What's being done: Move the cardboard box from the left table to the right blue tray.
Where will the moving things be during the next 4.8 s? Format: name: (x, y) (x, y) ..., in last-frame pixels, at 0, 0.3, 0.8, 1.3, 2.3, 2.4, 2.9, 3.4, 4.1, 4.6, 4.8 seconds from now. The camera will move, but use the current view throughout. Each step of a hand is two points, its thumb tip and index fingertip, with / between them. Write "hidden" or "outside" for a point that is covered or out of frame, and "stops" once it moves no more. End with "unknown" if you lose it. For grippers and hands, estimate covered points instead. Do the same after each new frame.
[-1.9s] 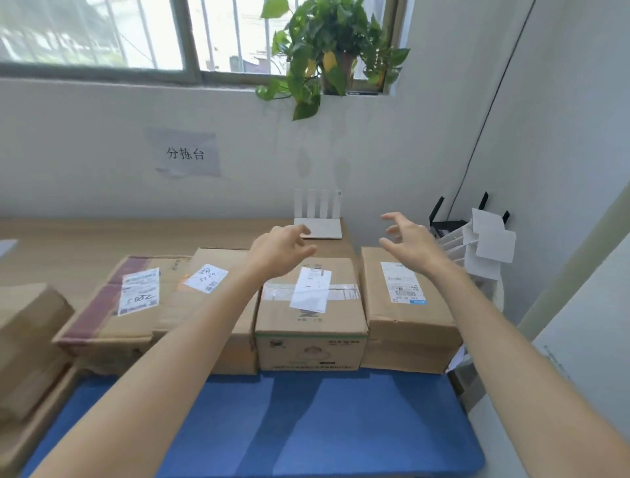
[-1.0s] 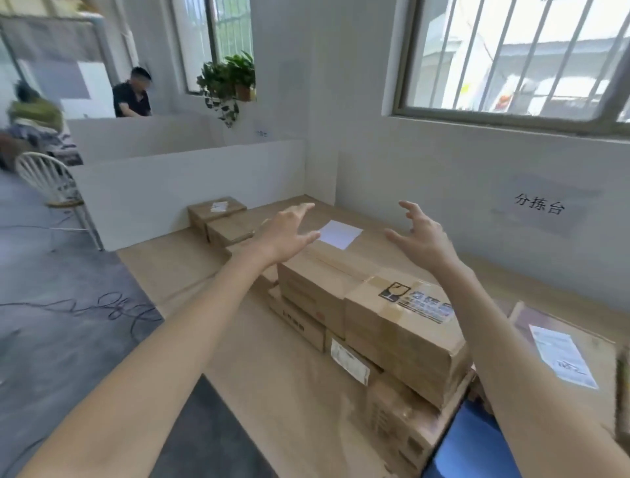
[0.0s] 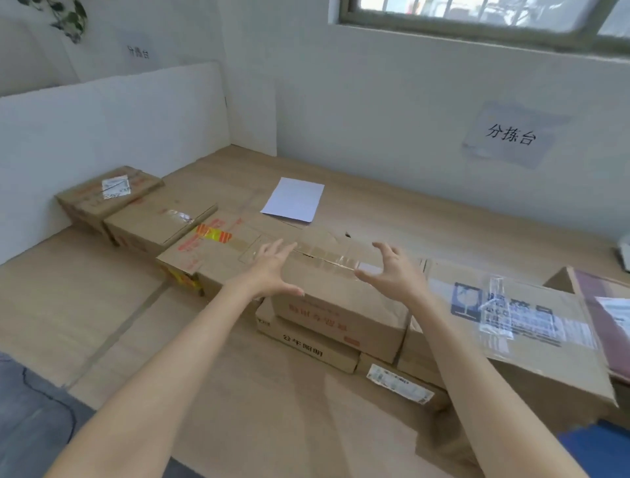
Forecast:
cardboard box with red lettering and clear tape: (340, 294) (340, 294) (338, 286) (324, 269) (583, 256) outside outside outside outside outside outside
left hand: (305, 293)/(294, 239) (302, 309)/(304, 253) (295, 302)/(299, 250) (281, 284)/(285, 239) (504, 239)/(511, 165) (596, 275)/(599, 189) outside outside outside outside outside
right hand: (355, 266)/(374, 240) (361, 289)/(393, 263) (349, 323)/(389, 271) (346, 307)/(378, 254) outside outside outside outside outside outside outside

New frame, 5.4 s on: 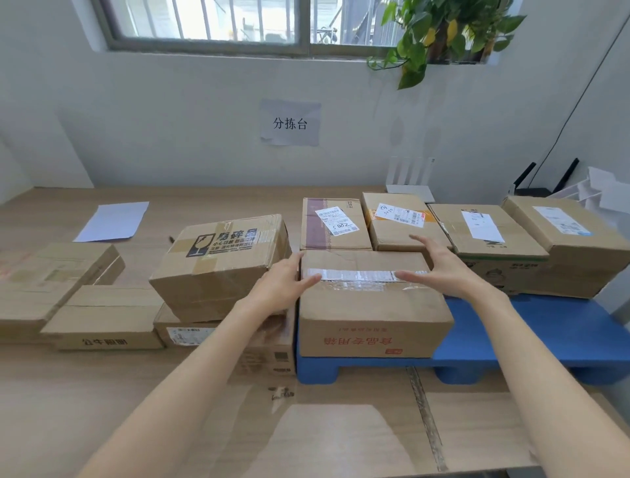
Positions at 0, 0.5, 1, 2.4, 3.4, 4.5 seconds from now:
cardboard box with black fragile symbol: (222, 266) (222, 266) (225, 264) (577, 271) (497, 308) (477, 306)
left hand: (320, 273)/(303, 247) (193, 263)/(169, 228) (184, 297)/(166, 246) (536, 280)/(508, 215) (487, 324)/(469, 282) (472, 322)/(454, 277)
right hand: (395, 273)/(409, 232) (262, 263)/(278, 218) (240, 283)/(262, 232) outside (575, 341)/(563, 286) (553, 331)/(545, 278)

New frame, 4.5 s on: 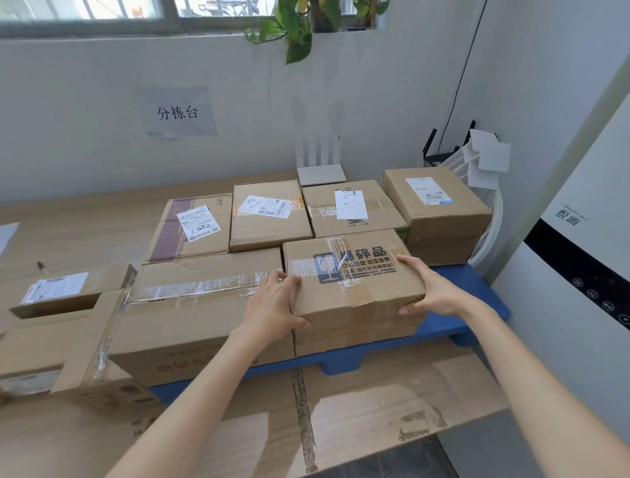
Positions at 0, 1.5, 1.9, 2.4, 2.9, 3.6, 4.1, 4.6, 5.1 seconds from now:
small taped cardboard box with QR code: (96, 355) (96, 355) (96, 355) (94, 343) (102, 341) (63, 323) outside outside (169, 233)
left hand: (312, 320)/(299, 273) (61, 290)/(58, 274) (22, 349)/(20, 319) (69, 402)/(67, 347) (79, 397)/(69, 341) (43, 356)/(32, 309) outside outside (140, 284)/(136, 231)
right hand: (398, 313)/(396, 257) (168, 270)/(173, 227) (40, 337)/(57, 289) (76, 394)/(115, 333) (111, 387)/(128, 335) (65, 350)/(80, 302) outside outside (148, 256)/(149, 179)

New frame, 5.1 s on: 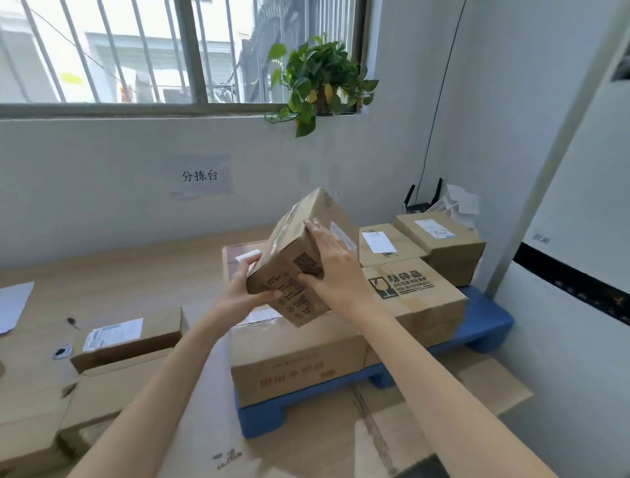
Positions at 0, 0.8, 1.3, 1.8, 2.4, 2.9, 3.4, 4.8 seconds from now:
small taped cardboard box with QR code: (303, 256) (534, 270) (509, 273) (510, 280) (504, 311) (496, 310) (494, 308) (472, 294)
left hand: (279, 297)/(267, 259) (514, 282)/(513, 244) (477, 277)/(485, 249) (484, 288)/(489, 258) (494, 329)/(487, 295) (465, 316)/(472, 283) (445, 327)/(456, 296) (459, 322)/(450, 291)
right hand: (300, 271)/(308, 217) (559, 295)/(581, 258) (518, 289)/(542, 259) (525, 300)/(544, 267) (528, 345)/(536, 317) (529, 343)/(517, 304) (518, 342)/(512, 307) (508, 303)/(510, 267)

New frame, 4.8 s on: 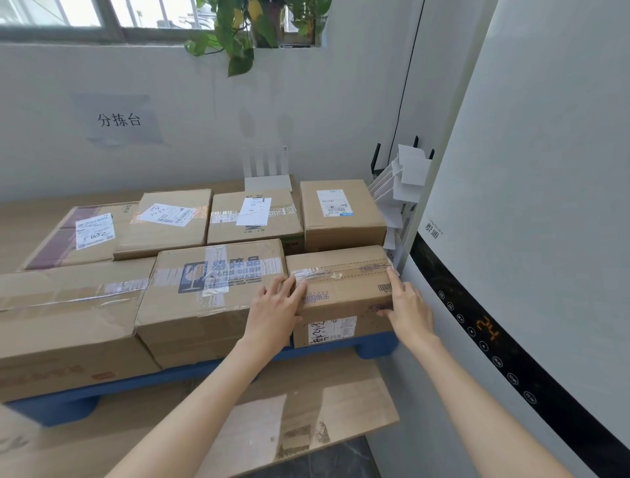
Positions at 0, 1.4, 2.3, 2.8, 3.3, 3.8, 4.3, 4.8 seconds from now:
left hand: (295, 330)/(298, 290) (297, 240)/(295, 208) (293, 250)/(297, 216) (301, 235)/(302, 211) (324, 242)/(338, 221) (322, 238)/(339, 222) (322, 242)/(334, 221) (201, 259)/(198, 239)
right hand: (380, 310)/(394, 264) (315, 240)/(310, 203) (317, 245)/(305, 214) (318, 246)/(313, 209) (345, 272)/(365, 229) (348, 297)/(355, 251) (347, 297)/(354, 251) (248, 307)/(246, 257)

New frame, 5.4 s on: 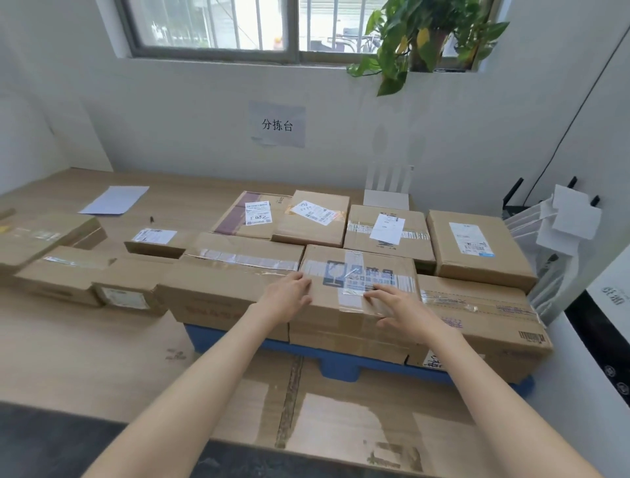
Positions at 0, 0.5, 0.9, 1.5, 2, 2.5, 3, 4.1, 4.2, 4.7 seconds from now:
left hand: (311, 294)/(310, 278) (177, 218)/(184, 199) outside outside outside outside outside outside outside outside
right hand: (376, 323)/(365, 291) (270, 228)/(287, 202) (70, 197)/(98, 165) outside outside outside outside outside outside outside

